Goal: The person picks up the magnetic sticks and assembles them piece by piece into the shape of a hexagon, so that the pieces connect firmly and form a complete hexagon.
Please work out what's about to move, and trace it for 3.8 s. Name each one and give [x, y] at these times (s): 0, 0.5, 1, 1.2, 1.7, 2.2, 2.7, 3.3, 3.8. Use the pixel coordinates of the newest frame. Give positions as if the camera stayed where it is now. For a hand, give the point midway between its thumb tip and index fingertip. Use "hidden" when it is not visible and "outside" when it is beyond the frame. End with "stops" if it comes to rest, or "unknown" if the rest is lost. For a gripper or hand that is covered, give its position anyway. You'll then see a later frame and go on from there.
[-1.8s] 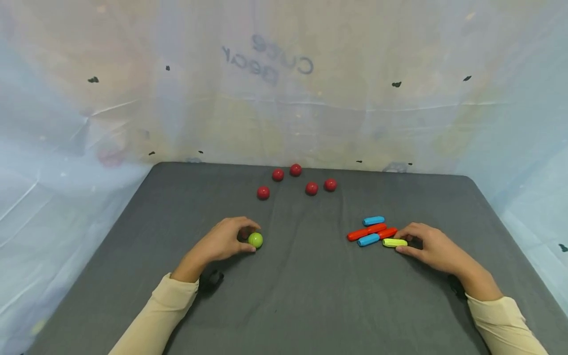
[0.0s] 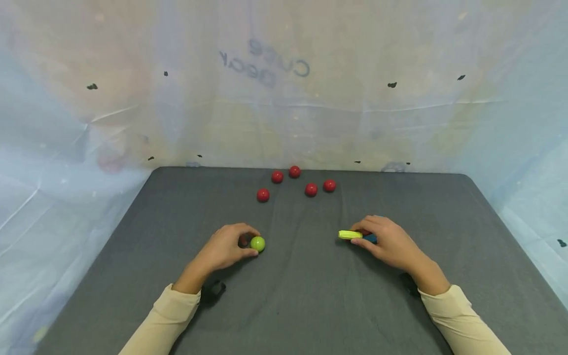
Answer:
yellow-green magnetic stick: [351, 235] [325, 235] [311, 236] [307, 237] [285, 239] [279, 240] [279, 244] [275, 247] [273, 247]
left hand: [255, 247] [256, 245] [257, 246] [256, 246] [256, 246] [256, 246] [258, 249] [267, 252] [265, 252]
right hand: [348, 240] [323, 239] [308, 241] [303, 241] [283, 243] [276, 242] [276, 246] [275, 249] [307, 241]

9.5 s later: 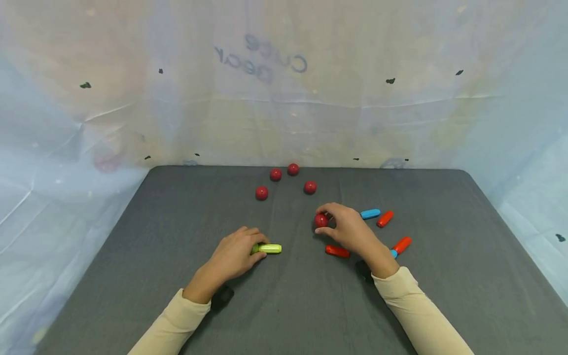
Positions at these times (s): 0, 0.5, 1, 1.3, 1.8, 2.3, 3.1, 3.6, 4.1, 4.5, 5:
red magnetic ball: [321, 220] [314, 226] [308, 232] [304, 235] [299, 240] [295, 243] [292, 246] [292, 247] [289, 249] [287, 251] [280, 247]
right hand: [313, 224] [306, 230] [300, 236] [296, 239] [290, 244] [286, 249] [285, 251] [286, 250] [283, 252] [280, 254] [302, 243]

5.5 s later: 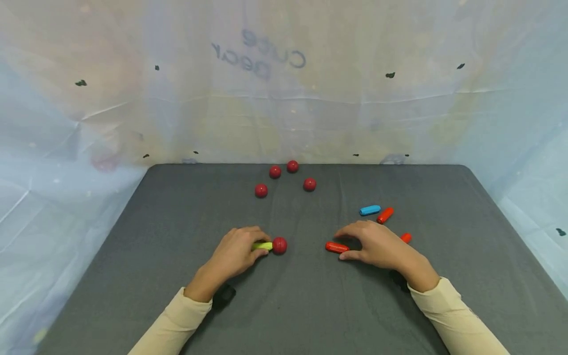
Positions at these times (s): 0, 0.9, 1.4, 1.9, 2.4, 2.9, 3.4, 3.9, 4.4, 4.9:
red magnetic stick: [337, 248] [337, 247] [336, 246] [330, 248] [321, 245] [304, 247] [301, 249] [297, 248] [293, 251] [291, 252]
left hand: [266, 249] [266, 248] [266, 249] [266, 249] [266, 250] [266, 252] [268, 253] [267, 253] [277, 254] [276, 256]
right hand: [334, 249] [332, 251] [332, 250] [325, 251] [314, 249] [299, 251] [295, 252] [296, 251] [293, 253] [292, 254]

